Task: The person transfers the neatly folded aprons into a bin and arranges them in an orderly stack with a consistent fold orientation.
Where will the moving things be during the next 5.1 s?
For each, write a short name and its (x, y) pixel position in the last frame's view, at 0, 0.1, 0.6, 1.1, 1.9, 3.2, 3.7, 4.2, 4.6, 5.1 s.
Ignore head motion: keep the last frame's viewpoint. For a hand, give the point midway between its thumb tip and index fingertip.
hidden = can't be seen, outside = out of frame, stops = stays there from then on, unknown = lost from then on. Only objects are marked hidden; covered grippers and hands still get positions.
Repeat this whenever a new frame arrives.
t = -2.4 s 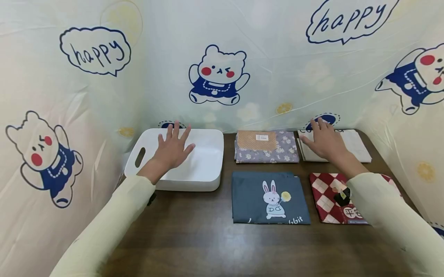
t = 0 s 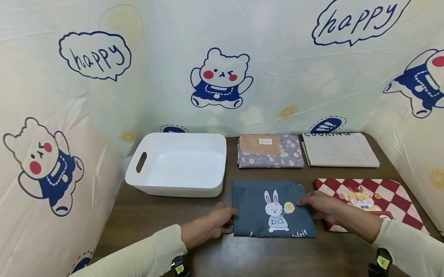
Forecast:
dark teal folded apron with rabbit print: (272, 209) (273, 209) (277, 206) (282, 196) (275, 178) (246, 163) (232, 157) (225, 157) (218, 158) (212, 158)
left hand: (231, 212) (231, 212) (237, 209) (240, 198) (230, 177) (199, 161) (187, 156) (181, 156) (176, 158) (171, 159)
right hand: (293, 204) (293, 204) (297, 197) (305, 190) (302, 171) (275, 156) (262, 152) (254, 150) (247, 150) (241, 150)

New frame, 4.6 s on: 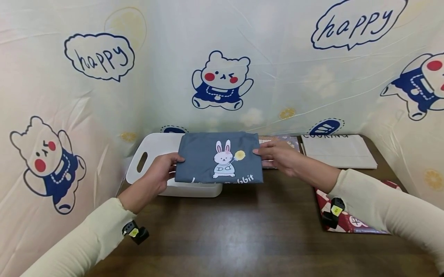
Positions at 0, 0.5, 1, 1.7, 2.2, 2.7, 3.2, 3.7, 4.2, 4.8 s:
dark teal folded apron with rabbit print: (219, 158) (213, 158) (205, 157) (198, 156) (192, 157) (184, 157) (180, 155) stops
left hand: (177, 158) (172, 159) (166, 157) (157, 154) (151, 152) (142, 152) (138, 152) (137, 153) stops
right hand: (248, 150) (241, 150) (234, 150) (227, 149) (220, 150) (213, 151) (208, 149) stops

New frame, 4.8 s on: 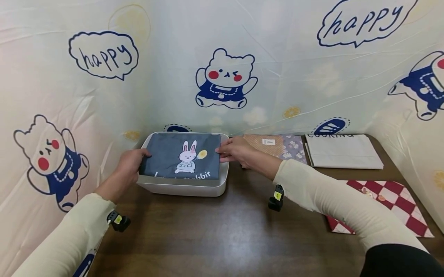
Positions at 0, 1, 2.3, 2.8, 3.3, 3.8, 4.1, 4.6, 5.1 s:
dark teal folded apron with rabbit print: (182, 155) (197, 169) stops
purple floral folded apron with orange pocket: (274, 148) (274, 148) (274, 148) (274, 148) (274, 148) (278, 151) (279, 152) (276, 158) (280, 160)
left hand: (138, 153) (161, 151) (217, 148) (245, 162) (246, 158) (236, 154) (239, 156) (240, 161) (239, 161)
right hand: (210, 150) (227, 144) (289, 140) (298, 147) (301, 148) (298, 146) (298, 149) (290, 158) (291, 159)

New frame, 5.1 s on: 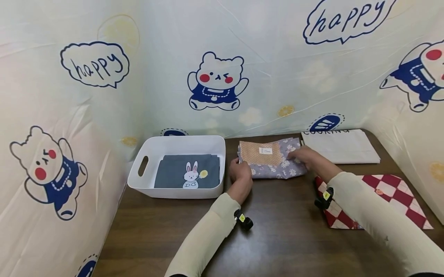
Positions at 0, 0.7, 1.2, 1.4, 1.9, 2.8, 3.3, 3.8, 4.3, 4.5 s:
purple floral folded apron with orange pocket: (272, 158) (277, 159) (282, 158) (282, 159) (282, 156) (276, 153) (273, 153) (268, 152) (263, 151) (261, 153)
left hand: (235, 162) (242, 163) (245, 163) (246, 161) (244, 156) (234, 149) (228, 149) (223, 148) (217, 146) (214, 147)
right hand: (286, 157) (294, 151) (298, 151) (299, 150) (301, 149) (302, 148) (300, 147) (297, 146) (292, 147) (289, 147)

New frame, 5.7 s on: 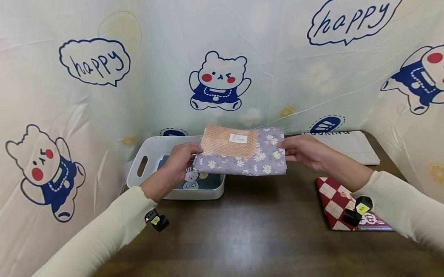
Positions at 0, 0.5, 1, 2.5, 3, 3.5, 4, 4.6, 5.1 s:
purple floral folded apron with orange pocket: (241, 151) (234, 150) (227, 150) (202, 153) (195, 152) (189, 154) (183, 155) (180, 158) (181, 160)
left hand: (195, 147) (188, 145) (179, 146) (156, 151) (150, 150) (144, 150) (137, 152) (135, 157) (136, 158)
right hand: (271, 145) (264, 144) (255, 145) (228, 145) (221, 145) (215, 147) (209, 150) (206, 152) (206, 155)

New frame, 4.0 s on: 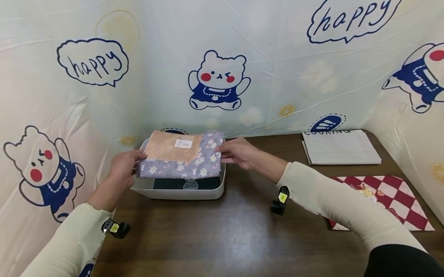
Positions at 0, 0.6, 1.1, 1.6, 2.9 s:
purple floral folded apron with orange pocket: (182, 155) (179, 158) (179, 160) (191, 168) (191, 168)
left hand: (137, 152) (134, 157) (135, 158) (141, 160) (198, 161)
right hand: (209, 150) (205, 152) (205, 155) (207, 155) (266, 145)

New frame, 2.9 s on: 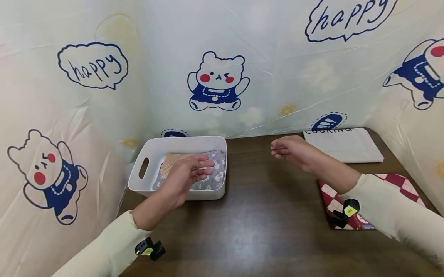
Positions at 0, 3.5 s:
red and cream checkered folded apron: (361, 205) (372, 200)
left hand: (198, 161) (320, 199)

